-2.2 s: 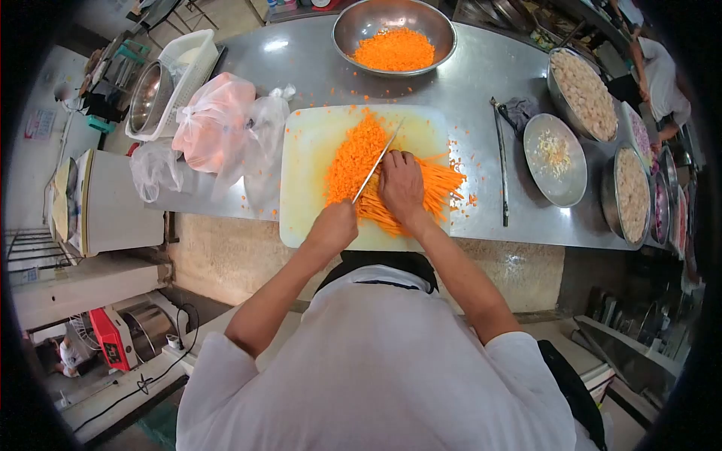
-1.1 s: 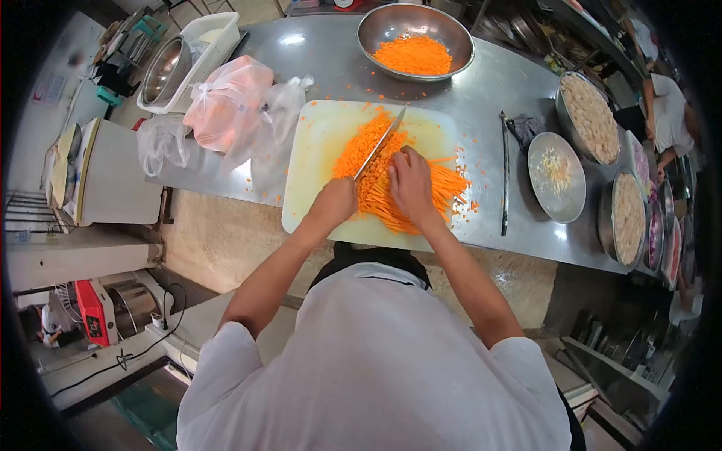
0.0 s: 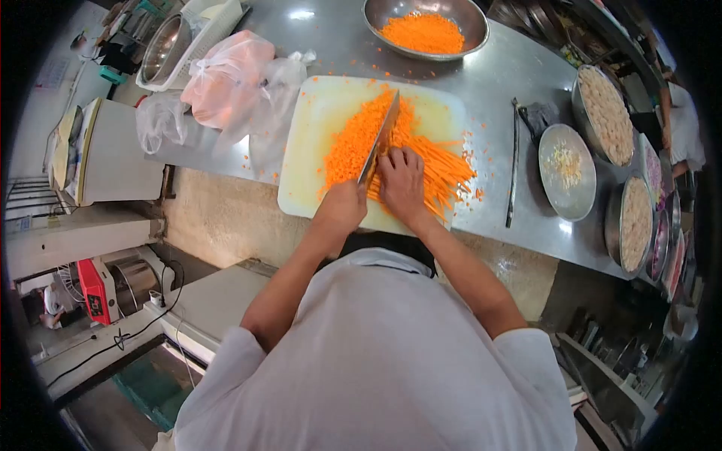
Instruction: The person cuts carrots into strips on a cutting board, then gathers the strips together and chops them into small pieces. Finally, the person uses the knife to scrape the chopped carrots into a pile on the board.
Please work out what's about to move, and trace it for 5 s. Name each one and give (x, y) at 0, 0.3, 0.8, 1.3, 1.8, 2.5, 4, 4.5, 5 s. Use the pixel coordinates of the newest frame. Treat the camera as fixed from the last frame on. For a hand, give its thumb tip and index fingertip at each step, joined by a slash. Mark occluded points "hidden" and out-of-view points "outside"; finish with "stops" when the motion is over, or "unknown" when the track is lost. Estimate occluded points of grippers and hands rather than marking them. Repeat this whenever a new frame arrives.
steel cleaver with wooden handle: (378, 144) (378, 142) (379, 149) (375, 138) (369, 132) (391, 141) (402, 132) (373, 132) (373, 131)
bunch of carrot strips: (429, 171) (429, 173) (429, 173) (428, 174) (417, 181) (423, 181) (424, 181) (432, 176) (432, 176)
left hand: (363, 193)/(355, 202) (367, 189)/(359, 202) (373, 193)/(365, 209) (365, 181)/(355, 193) (352, 171)/(345, 181) (355, 187)/(350, 189) (381, 164)/(371, 174) (351, 169)/(343, 176) (350, 169)/(345, 167)
right hand: (386, 175)/(385, 165) (388, 173)/(386, 163) (387, 171)/(385, 158) (389, 171)/(387, 160) (415, 133)/(415, 122) (402, 148)/(406, 140) (405, 153)/(408, 145) (387, 195)/(393, 165) (382, 194)/(391, 158)

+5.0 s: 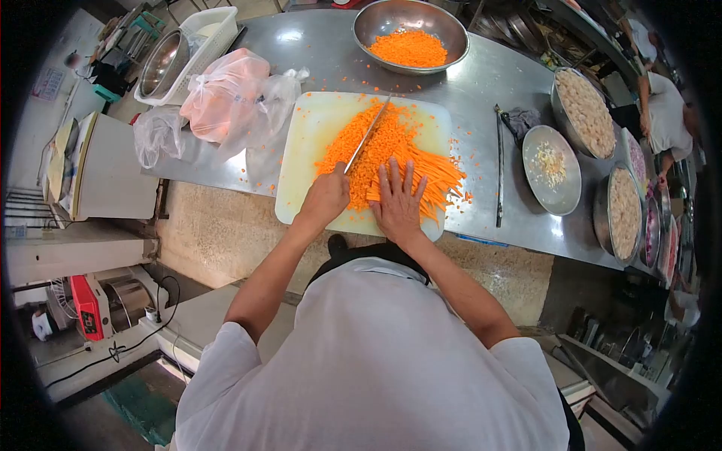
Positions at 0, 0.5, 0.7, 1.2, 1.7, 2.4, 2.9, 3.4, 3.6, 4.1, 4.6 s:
steel cleaver with wooden handle: (365, 140) (373, 158) (376, 166) (380, 152) (380, 154) (377, 140) (341, 138) (293, 144) (299, 134) (385, 138) (409, 140)
bunch of carrot strips: (422, 182) (421, 178) (423, 177) (425, 178) (425, 177) (424, 180) (413, 188) (403, 188) (403, 188) (411, 188) (420, 187)
pile of diced carrots: (363, 148) (363, 148) (363, 148) (363, 148) (363, 148) (363, 148) (364, 150) (340, 163) (336, 171) (366, 155) (366, 155)
left hand: (345, 176)/(341, 175) (349, 203)/(347, 196) (358, 217)/(355, 210) (367, 196)/(359, 197) (371, 202)/(365, 203) (356, 184)/(352, 181) (323, 183)/(320, 179) (282, 187)/(280, 186) (286, 174)/(283, 173) (353, 187)/(349, 184) (369, 176)/(367, 174)
right hand: (376, 201)/(383, 165) (386, 181)/(387, 173) (385, 179)/(384, 170) (385, 183)/(384, 173) (384, 182)/(384, 172) (390, 184)/(387, 173) (408, 129)/(409, 114) (350, 121)/(343, 106) (343, 138)/(333, 140) (414, 153)/(415, 146) (406, 159)/(409, 148)

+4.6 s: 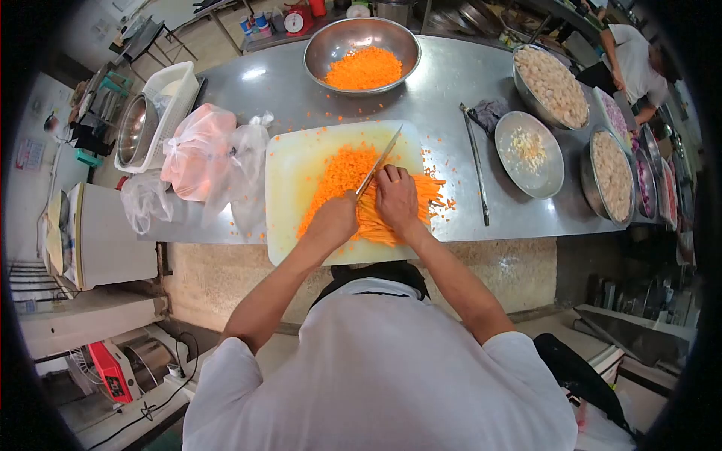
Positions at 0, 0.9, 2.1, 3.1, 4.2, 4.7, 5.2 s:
steel cleaver with wooden handle: (378, 166) (379, 172) (347, 176) (359, 191) (365, 179) (359, 181) (347, 171)
left hand: (347, 210)/(345, 208) (351, 215)/(351, 206) (333, 227)/(329, 225) (346, 244)/(343, 242) (360, 227)/(355, 228) (353, 229)/(348, 229) (338, 225)/(333, 223)
right hand: (380, 183)/(381, 173) (382, 183)/(383, 174) (372, 233)/(372, 220) (372, 211)/(369, 201) (375, 211)/(373, 203) (377, 211)/(374, 202) (380, 238)/(378, 231)

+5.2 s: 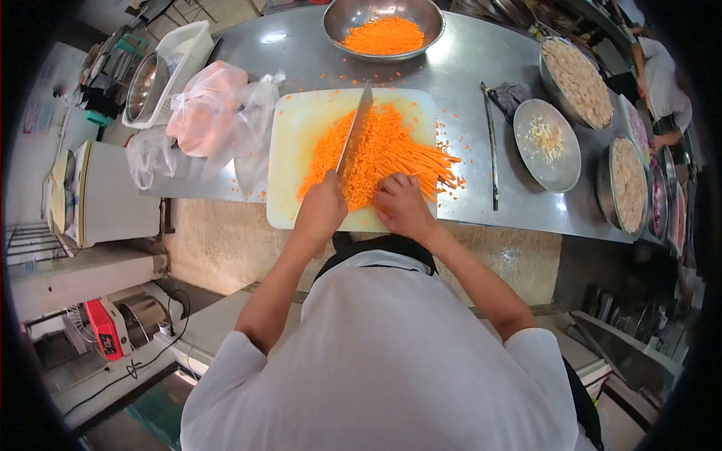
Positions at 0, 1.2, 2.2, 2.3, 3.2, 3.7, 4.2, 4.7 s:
steel cleaver with wooden handle: (354, 133) (384, 133) (393, 135) (386, 145) (378, 136) (396, 147) (403, 137) (399, 148)
left hand: (339, 187)/(334, 186) (354, 179)/(353, 175) (371, 182)/(365, 181) (364, 192)/(356, 190) (351, 184)/(349, 181) (362, 191)/(360, 186) (365, 182)/(365, 176) (369, 194)/(365, 194)
right hand: (382, 207)/(381, 199) (394, 156)/(395, 146) (396, 157)/(396, 145) (396, 158)/(396, 146) (410, 146)/(411, 138) (404, 153)/(406, 144) stops

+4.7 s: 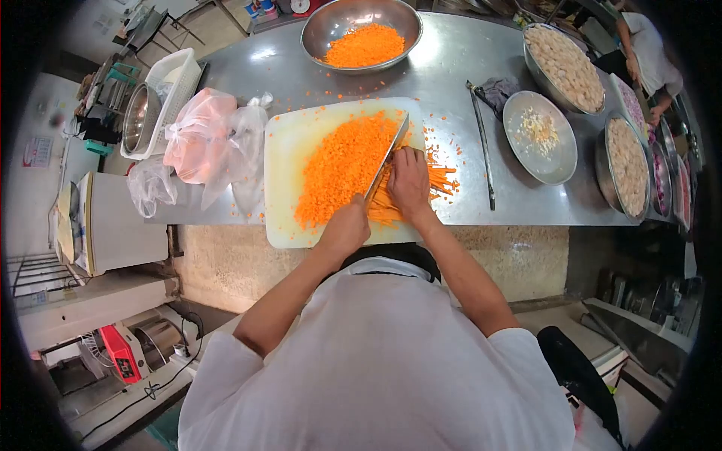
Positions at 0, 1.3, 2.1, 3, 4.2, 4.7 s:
steel cleaver with wooden handle: (387, 159) (373, 180) (380, 156) (337, 151) (276, 183) (308, 199)
left hand: (362, 208)/(358, 208) (358, 232)/(354, 231) (371, 210)/(364, 213) (324, 195)/(320, 197) (280, 226)/(283, 228) (337, 227)/(337, 230)
right hand: (396, 163)/(397, 155) (390, 185)/(387, 174) (391, 189)/(388, 179) (387, 242)/(386, 236) (389, 188)/(386, 184) (397, 208)/(396, 148)

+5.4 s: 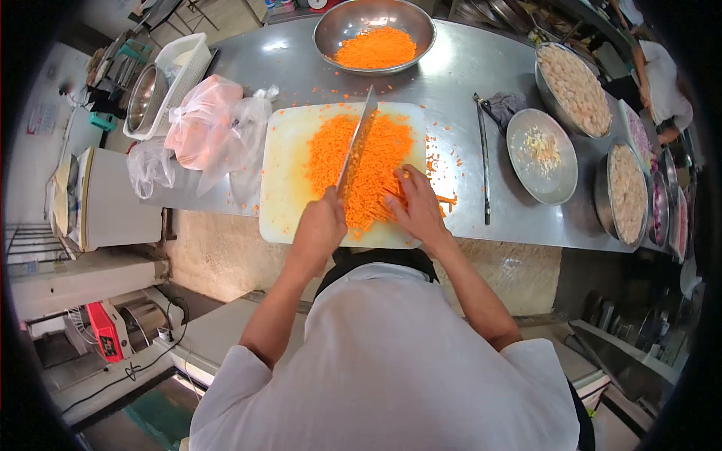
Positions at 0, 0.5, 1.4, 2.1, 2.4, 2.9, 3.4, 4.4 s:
steel cleaver with wooden handle: (357, 141) (391, 162) (387, 174) (375, 156) (360, 157) (332, 154) (288, 129) (320, 168)
left hand: (340, 203)/(335, 201) (367, 207)/(362, 207) (366, 225)/(364, 225) (358, 210)/(350, 211) (342, 204)/(337, 204) (316, 194)/(312, 197) (268, 165)/(269, 163) (313, 210)/(313, 209)
right hand: (386, 200)/(400, 167) (394, 185)/(395, 176) (395, 186)/(396, 176) (397, 185)/(398, 178) (385, 228)/(396, 173) (390, 206)/(398, 166) stops

